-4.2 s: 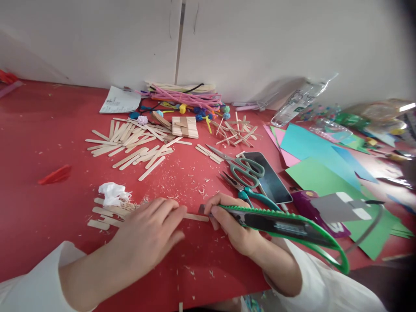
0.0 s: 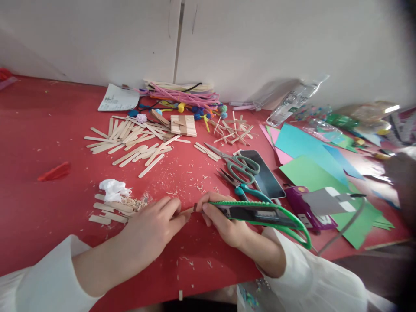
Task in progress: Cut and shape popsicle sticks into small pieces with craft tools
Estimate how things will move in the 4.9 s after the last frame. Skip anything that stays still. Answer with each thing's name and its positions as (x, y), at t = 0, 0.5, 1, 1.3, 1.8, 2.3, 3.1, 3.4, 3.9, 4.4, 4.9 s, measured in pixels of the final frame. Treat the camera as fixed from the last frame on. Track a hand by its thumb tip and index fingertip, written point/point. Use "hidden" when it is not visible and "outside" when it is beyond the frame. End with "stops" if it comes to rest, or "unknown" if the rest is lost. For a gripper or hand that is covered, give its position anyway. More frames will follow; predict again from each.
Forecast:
green utility knife: (255, 214) (255, 215) (255, 216) (254, 215) (256, 217) (256, 217) (249, 212) (251, 212) (253, 213) (275, 206) (250, 208)
left hand: (175, 218)/(180, 223) (176, 217)/(181, 223) (177, 217)/(180, 224) (178, 217)/(180, 223) (176, 218)/(182, 223) (177, 217)/(180, 223) (178, 219)/(186, 220) (177, 217)/(184, 220) (170, 209)/(183, 210) (197, 254)/(197, 209) (181, 217)/(182, 214)

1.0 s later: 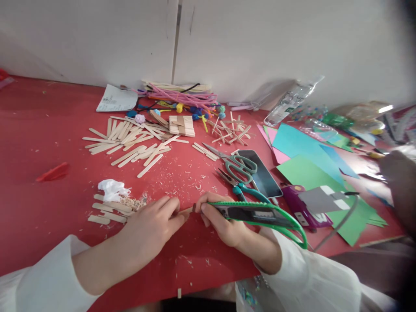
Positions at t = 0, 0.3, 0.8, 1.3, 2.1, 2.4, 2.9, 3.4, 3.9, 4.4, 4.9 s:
green utility knife: (252, 214) (252, 214) (254, 215) (253, 215) (247, 210) (248, 211) (250, 212) (272, 204) (248, 207) (255, 220) (252, 223)
left hand: (176, 216)/(179, 223) (177, 216)/(179, 222) (175, 218)/(181, 222) (176, 217)/(179, 223) (177, 218)/(185, 219) (176, 217)/(183, 219) (169, 209)/(182, 210) (195, 253)/(195, 209) (180, 217)/(181, 213) (182, 212)/(182, 215) (184, 213)/(182, 216)

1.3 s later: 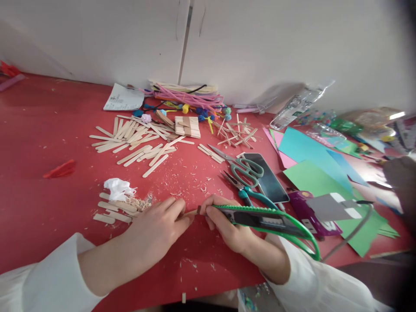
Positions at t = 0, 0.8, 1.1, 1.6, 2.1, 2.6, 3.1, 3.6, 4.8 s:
green utility knife: (261, 220) (254, 215) (256, 216) (259, 217) (282, 210) (255, 211) (263, 225) (260, 228) (253, 246)
wooden popsicle stick: (190, 214) (190, 213) (189, 214) (191, 214) (197, 211) (189, 212) stops
left hand: (181, 218)/(183, 224) (181, 220)/(189, 221) (181, 218)/(187, 221) (174, 210)/(186, 211) (200, 256)/(200, 211) (185, 218)/(185, 215) (187, 214)/(186, 217) (189, 215)/(187, 218) (187, 215)/(183, 223)

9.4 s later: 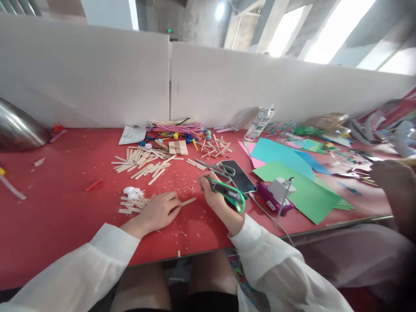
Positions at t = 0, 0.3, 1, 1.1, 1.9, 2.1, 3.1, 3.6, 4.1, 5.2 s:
green utility knife: (226, 192) (209, 193) (186, 199) stops
wooden popsicle stick: (186, 203) (185, 204) (170, 185) (174, 159) (183, 163) (180, 160) (167, 149) (185, 144) (187, 136) (174, 126)
gray-green scissors: (219, 169) (219, 169) (219, 169) (219, 169) (219, 169) (219, 169) (220, 159) hidden hidden (191, 178)
left hand: (178, 205)/(181, 207) (179, 207)/(176, 204) (165, 184)/(169, 181) (171, 167)/(173, 166) (183, 168)/(182, 172) (179, 166)/(179, 167) (166, 153)/(160, 161) (175, 144)/(169, 157) (178, 135)/(175, 149) (169, 128)/(166, 140)
right hand: (200, 178)/(196, 178) (200, 174)/(199, 168) (191, 172)/(192, 166) (187, 166)/(187, 161) (185, 163)/(183, 169) (186, 163)/(183, 165) (216, 161)/(215, 155) unknown

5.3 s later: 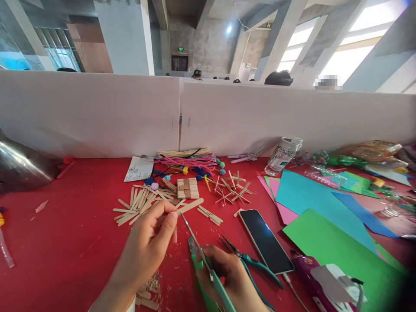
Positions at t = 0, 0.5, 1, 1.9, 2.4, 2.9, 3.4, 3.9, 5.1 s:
wooden popsicle stick: (188, 206) (182, 213) (190, 203) (181, 203) (173, 205) (170, 211) (171, 209) (180, 201) (182, 204)
gray-green scissors: (209, 269) (207, 269) (206, 261) (186, 253) (192, 258) (188, 263) (191, 260) (195, 252) (195, 256)
left hand: (181, 214)/(177, 226) (185, 219)/(176, 224) (209, 223)/(208, 226) (203, 251)/(192, 230) (159, 215)/(152, 203) (162, 215)/(163, 230) (170, 223)/(171, 218) (216, 275)/(198, 235) (205, 268)/(192, 239)
right hand: (198, 282)/(195, 272) (199, 280)/(195, 272) (192, 266)/(194, 256) (179, 267)/(179, 245) (184, 275)/(184, 256) (186, 286)/(182, 268) (191, 282)/(185, 263) (189, 260)/(188, 251) (192, 258)/(187, 258)

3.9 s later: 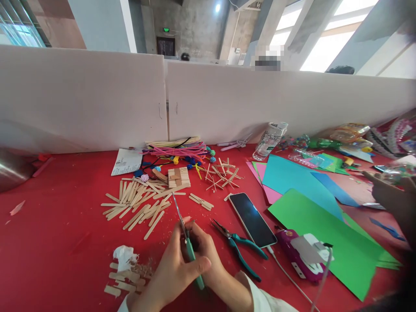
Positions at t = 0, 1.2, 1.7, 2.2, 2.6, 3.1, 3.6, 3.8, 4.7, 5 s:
wooden popsicle stick: (170, 192) (172, 194) (205, 176) (254, 165) (251, 165) (241, 168) (215, 176) (207, 176) (164, 205) (163, 206)
gray-green scissors: (187, 238) (187, 241) (205, 229) (238, 213) (238, 210) (233, 217) (215, 224) (212, 225) (192, 242) (190, 252)
short popsicle stick offcut: (228, 197) (228, 197) (228, 197) (212, 205) (196, 213) (169, 227) hidden hidden hidden hidden
left hand: (206, 257)/(189, 222) (196, 252)/(184, 226) (209, 246)/(195, 210) (233, 199)/(228, 194) unknown
right hand: (181, 246)/(179, 238) (183, 244)/(179, 245) (196, 230)/(196, 222) (229, 211)/(227, 203) (231, 209)/(228, 201) (222, 214)/(222, 207) (207, 227)/(207, 216) (205, 228)/(205, 217) (197, 252)/(186, 247) (189, 260)/(184, 259)

